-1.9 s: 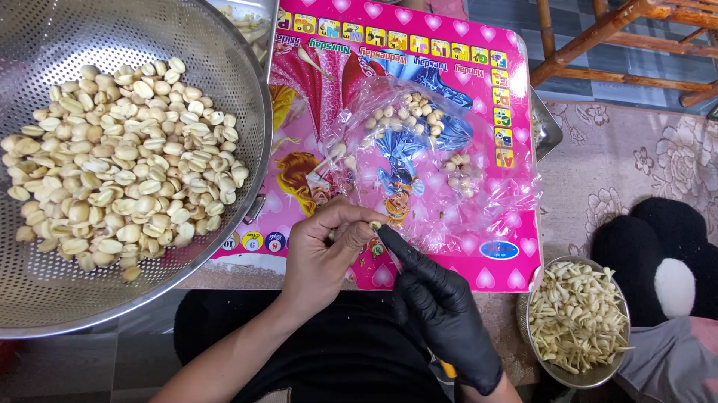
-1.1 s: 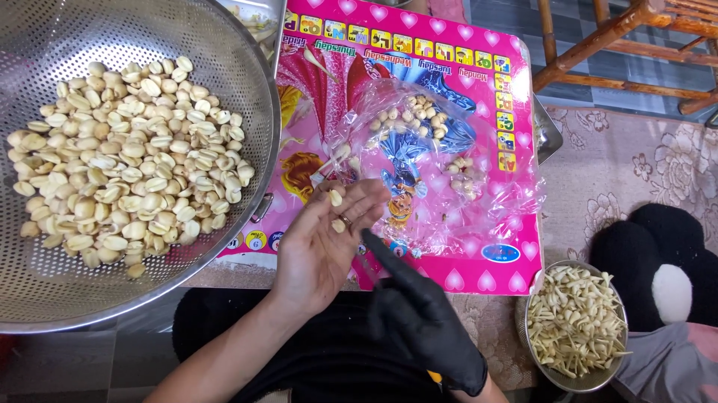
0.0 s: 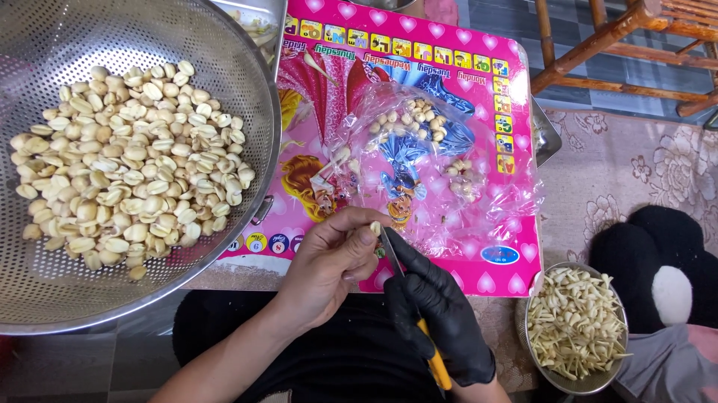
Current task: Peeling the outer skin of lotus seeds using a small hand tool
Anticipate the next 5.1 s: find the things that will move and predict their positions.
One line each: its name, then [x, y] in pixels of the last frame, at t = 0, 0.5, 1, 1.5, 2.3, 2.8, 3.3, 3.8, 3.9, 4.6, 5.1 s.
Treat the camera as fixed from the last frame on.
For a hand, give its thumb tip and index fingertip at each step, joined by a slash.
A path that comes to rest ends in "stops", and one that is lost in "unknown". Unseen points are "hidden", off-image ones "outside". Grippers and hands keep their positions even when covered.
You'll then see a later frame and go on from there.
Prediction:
small knife with yellow handle: [415, 310] [414, 319] [416, 321] [499, 287] [516, 281] [506, 281] [470, 284] [428, 299] [427, 298] [432, 293] [434, 293]
clear plastic bag with lotus seeds: [429, 172] [429, 172] [429, 172] [429, 172] [434, 165] [449, 173] stops
pale lotus seed: hidden hidden hidden hidden hidden hidden [420, 209] [393, 221] stops
left hand: [371, 236]/[387, 223] [372, 240]/[386, 230] [380, 251]/[381, 234] [70, 227]/[54, 104] [432, 136]/[450, 100] [418, 167]/[428, 150] [415, 216]/[426, 200] [388, 231]/[401, 212] [387, 231]/[400, 211] [386, 230]/[401, 206] [390, 228]/[403, 217]
right hand: [405, 281]/[381, 236] [399, 293]/[386, 246] [408, 303]/[386, 252] [514, 257]/[474, 205] [535, 252]/[509, 200] [522, 250]/[494, 204] [475, 246]/[453, 204] [412, 278]/[400, 226] [411, 276]/[400, 224] [419, 267]/[402, 219] [424, 267]/[400, 228]

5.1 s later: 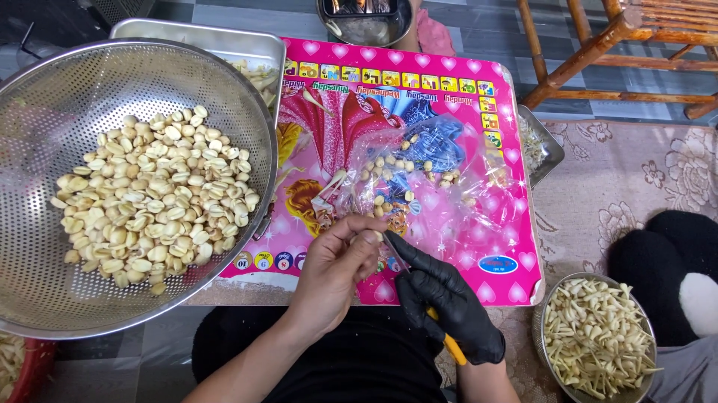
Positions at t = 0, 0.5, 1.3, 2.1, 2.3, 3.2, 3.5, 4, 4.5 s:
small knife with yellow handle: [423, 300] [443, 288] [455, 281] [430, 289] [426, 297] [434, 295] [454, 288] [453, 288] [441, 293]
pale lotus seed: hidden [383, 236] [383, 236] [394, 227] [394, 234] [397, 238] hidden hidden hidden
left hand: [374, 240]/[386, 230] [166, 206]/[169, 182] [167, 202]/[158, 207] [393, 237]/[395, 209] [392, 245]/[393, 225] [383, 234]/[401, 212] [155, 245]/[198, 238] [373, 220]/[383, 201] [403, 240]/[408, 220]
right hand: [411, 275]/[389, 241] [433, 261]/[404, 226] [455, 248]/[422, 215] [426, 277]/[405, 225] [417, 286]/[401, 229] [428, 275]/[402, 228] [454, 266]/[422, 220] [458, 264]/[426, 219] [440, 275]/[409, 228]

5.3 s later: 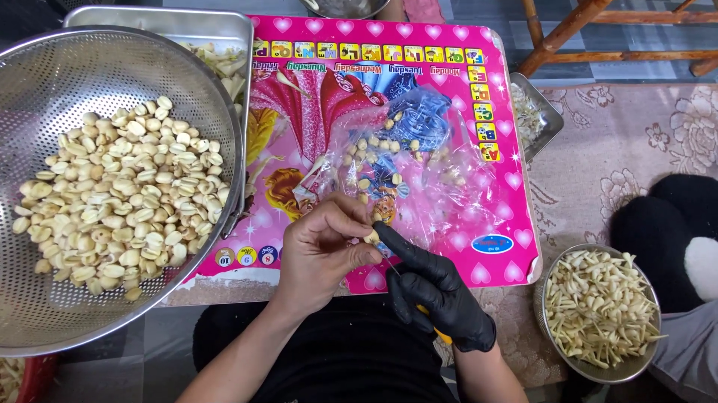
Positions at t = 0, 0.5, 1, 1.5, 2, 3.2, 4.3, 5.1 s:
small knife with yellow handle: [412, 293] [410, 292] [419, 284] [411, 293] [418, 291] [437, 280] [408, 297] [405, 294]
pale lotus seed: [371, 236] [374, 229] [375, 219] [364, 220] [352, 214] hidden hidden hidden
left hand: [379, 259]/[364, 239] [375, 241]/[373, 227] [367, 227]/[374, 207] [366, 231]/[362, 212] [360, 226]/[365, 206] [376, 229]/[380, 218] [374, 246]/[365, 232] [365, 244]/[372, 222]
right hand: [401, 281]/[384, 230] [400, 276]/[385, 229] [410, 263]/[390, 217] [396, 274]/[379, 225] [407, 266]/[379, 226] [432, 242]/[418, 195] [395, 281]/[384, 226] [390, 274]/[380, 234]

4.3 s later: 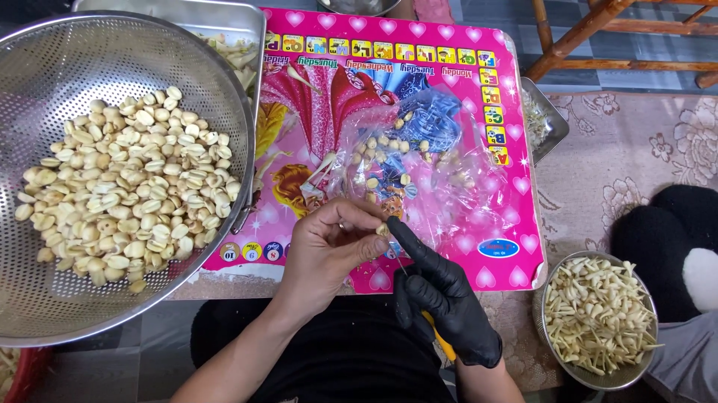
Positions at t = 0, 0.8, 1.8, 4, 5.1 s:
small knife with yellow handle: [417, 298] [413, 294] [439, 291] [449, 283] [446, 283]
left hand: [386, 246]/[377, 231] [375, 243]/[384, 221] [340, 261]/[354, 234] [50, 265]/[83, 216] [377, 209]/[383, 187]
right hand: [405, 281]/[394, 225] [398, 274]/[389, 233] [432, 255]/[414, 212] [443, 239]/[442, 192] [441, 246]/[432, 200]

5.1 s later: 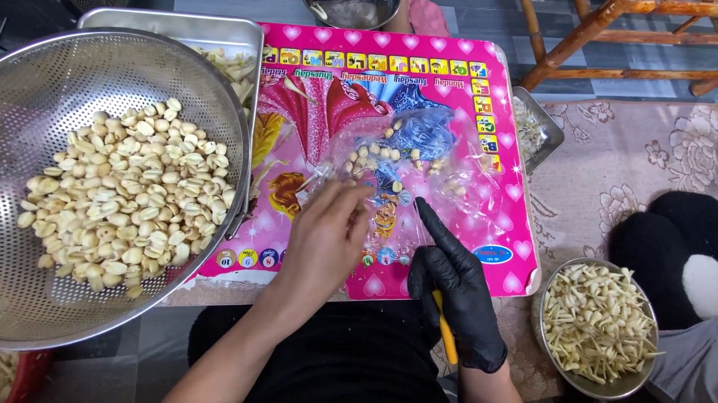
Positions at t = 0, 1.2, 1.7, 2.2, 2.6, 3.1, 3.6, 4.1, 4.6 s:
small knife with yellow handle: [434, 285] [402, 305] [397, 302] [411, 290] [403, 293] [403, 307] [406, 309] [404, 311] [427, 292]
pale lotus seed: hidden [360, 241] [350, 239] [364, 232] [357, 232] [346, 231] [343, 231] [347, 231] [310, 288]
left hand: [366, 214]/[371, 192] [361, 257]/[357, 245] [353, 253]/[357, 238] [349, 246]/[367, 220] [361, 241]/[364, 228] [353, 242]/[349, 232] [347, 238]/[344, 233] [352, 241]/[346, 233] [318, 293]/[303, 280]
right hand: [428, 249]/[420, 204] [389, 288]/[375, 241] [382, 280]/[371, 236] [401, 266]/[382, 223] [390, 267]/[374, 230] [390, 284]/[372, 245] [391, 283]/[371, 241] [388, 284]/[368, 241] [421, 258]/[414, 210]

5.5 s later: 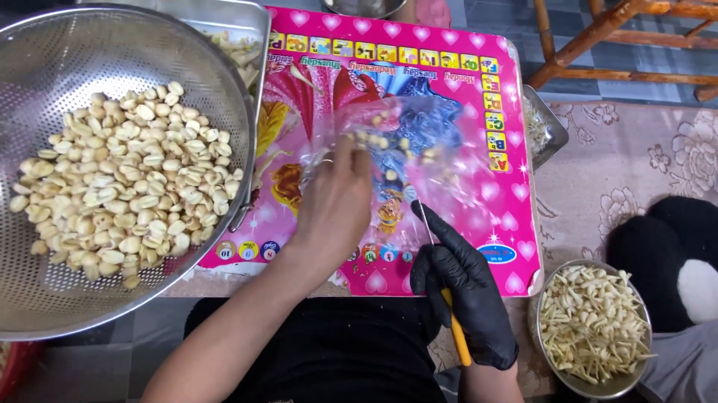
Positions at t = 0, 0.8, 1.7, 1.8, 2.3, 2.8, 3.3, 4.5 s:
small knife with yellow handle: [443, 285] [438, 287] [408, 291] [407, 291] [408, 293] [407, 294] [412, 287] [414, 283]
clear plastic bag with lotus seeds: [402, 162] [374, 162] stops
left hand: [350, 184]/[357, 159] [353, 192]/[357, 181] [376, 236]/[373, 218] [377, 236]/[375, 217] [370, 227]/[370, 217] [367, 230]/[369, 210] [361, 227]/[359, 208] [357, 228]/[361, 205]
right hand: [436, 250]/[419, 209] [428, 253]/[413, 212] [396, 263]/[385, 215] [396, 261]/[384, 216] [396, 263]/[381, 218] [393, 268]/[377, 225] [403, 258]/[385, 213] [407, 249]/[393, 205]

